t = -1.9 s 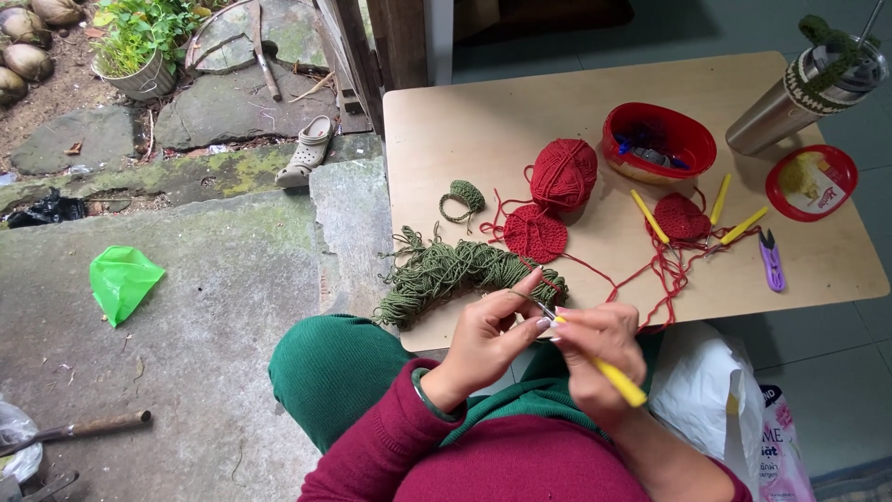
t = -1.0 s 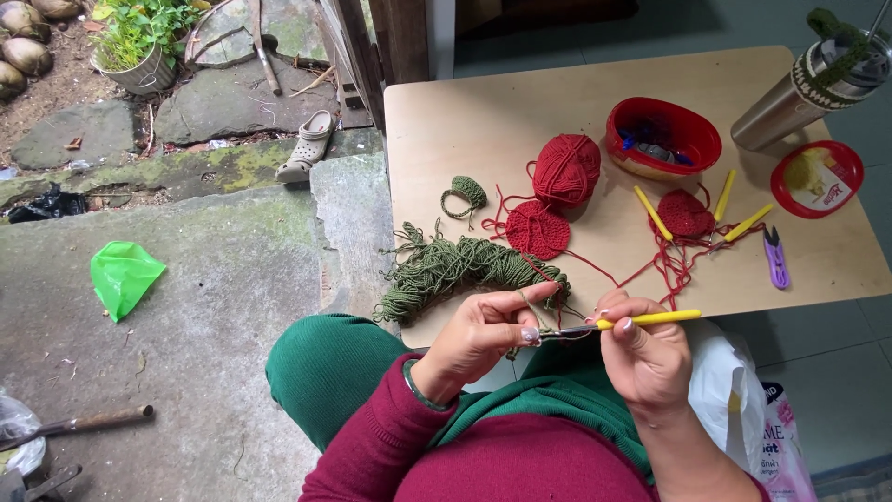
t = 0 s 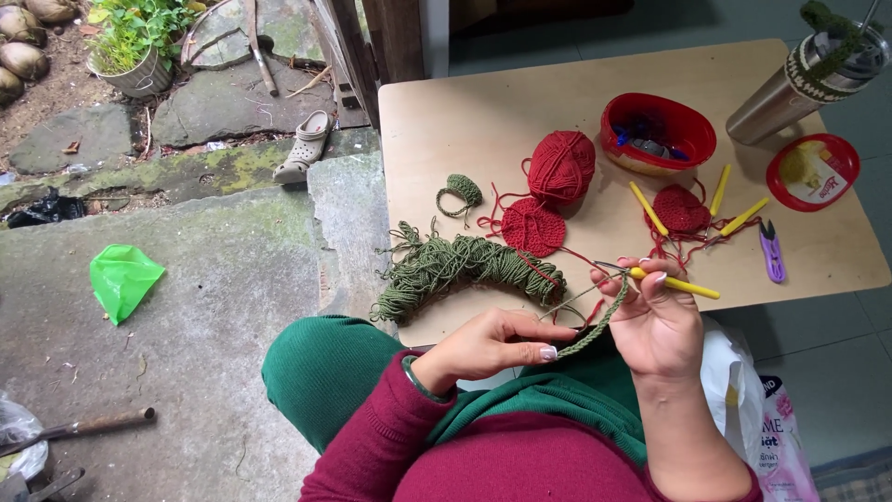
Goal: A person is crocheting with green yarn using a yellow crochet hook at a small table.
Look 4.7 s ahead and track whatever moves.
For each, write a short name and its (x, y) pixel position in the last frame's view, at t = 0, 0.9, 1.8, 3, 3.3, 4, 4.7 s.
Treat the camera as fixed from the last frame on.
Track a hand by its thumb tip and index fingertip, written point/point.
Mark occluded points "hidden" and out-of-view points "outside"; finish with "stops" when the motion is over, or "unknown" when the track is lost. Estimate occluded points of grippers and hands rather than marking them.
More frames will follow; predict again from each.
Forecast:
yellow crochet hook: (659, 280) (659, 274) (605, 307) (590, 339) (585, 348) (593, 340) (596, 308)
green crocheted yarn chain: (596, 326) (560, 287) (529, 319) (531, 325) (531, 327) (537, 334) (548, 329)
left hand: (554, 357)/(572, 332) (511, 289)/(502, 281) (502, 278)/(508, 269) (516, 294)/(526, 278) (520, 298)/(527, 283) (528, 310)/(536, 298) (532, 317)/(542, 312)
right hand: (660, 276)/(649, 266) (657, 269)/(646, 259) (590, 305)/(581, 297) (559, 318)/(555, 317) (553, 321)/(549, 325) (563, 322)/(560, 316) (573, 307)/(564, 300)

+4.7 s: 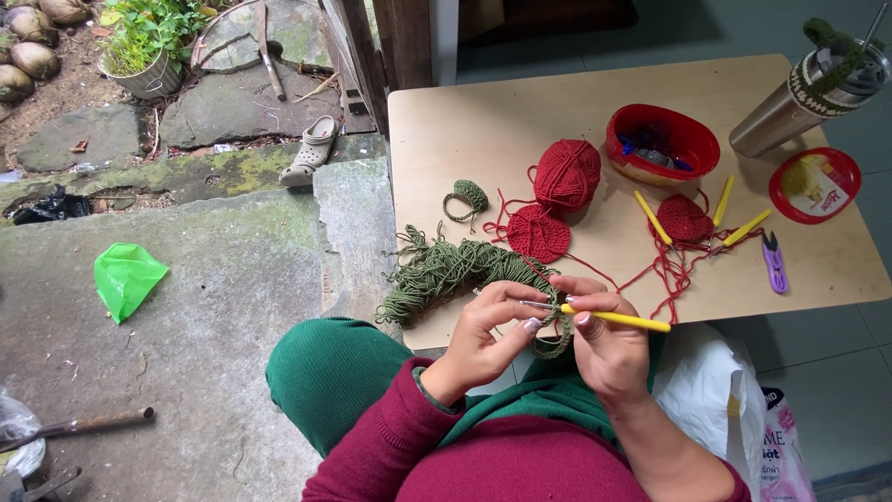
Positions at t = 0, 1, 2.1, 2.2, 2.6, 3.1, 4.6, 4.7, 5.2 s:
yellow crochet hook: (599, 315) (589, 325) (595, 328) (593, 327) (593, 327) (588, 339) (603, 354) (603, 354) (604, 327)
green crocheted yarn chain: (552, 335) (545, 322) (544, 313) (542, 312) (542, 305) (543, 312) (533, 325) (530, 325) (528, 334)
left hand: (536, 323)/(545, 319) (516, 326)/(541, 293) (540, 321)/(535, 285) (537, 320)/(532, 281) (512, 313)/(534, 282) (537, 314)/(525, 277) (521, 330)/(520, 264) (517, 330)/(519, 265) (516, 333)/(528, 272)
right hand: (577, 314)/(568, 307) (561, 326)/(555, 315) (566, 321)/(568, 311) (564, 319)/(566, 309) (564, 317)/(571, 307) (560, 322)/(563, 316) (574, 342)/(575, 337) (575, 343)/(575, 338) (586, 324)/(582, 314)

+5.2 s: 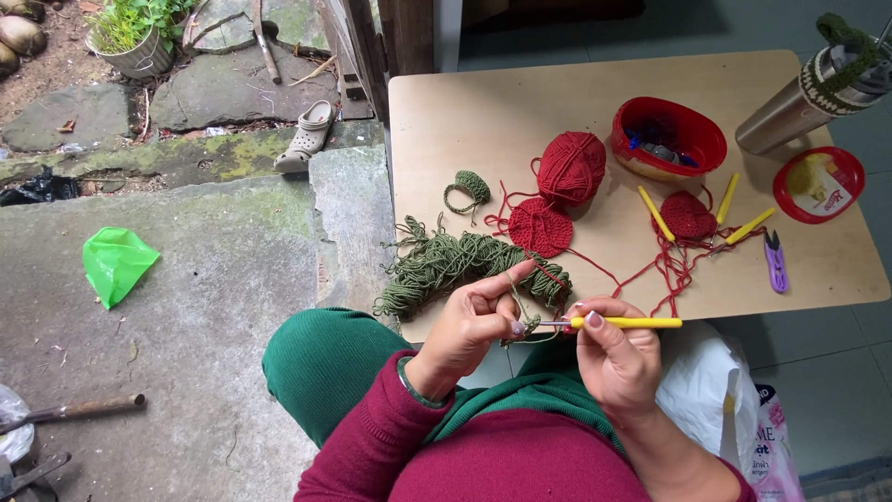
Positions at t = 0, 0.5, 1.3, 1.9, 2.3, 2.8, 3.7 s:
yellow crochet hook: (608, 322) (603, 310) (602, 334) (610, 353) (616, 344) (621, 324) (590, 330)
green crocheted yarn chain: (531, 328) (534, 308) (523, 314) (513, 333) (519, 344) (534, 332) (536, 325)
left hand: (519, 327)/(532, 265) (541, 325)/(529, 255) (535, 321)/(535, 263) (525, 347)/(550, 287) (528, 362)/(560, 307) (553, 352)/(552, 279) (528, 323)/(531, 312)
right hand: (589, 319)/(586, 309) (594, 303)/(585, 296) (576, 331)/(575, 319) (582, 344)/(578, 353) (588, 353)/(584, 347) (604, 326)/(596, 320) (579, 335)/(562, 320)

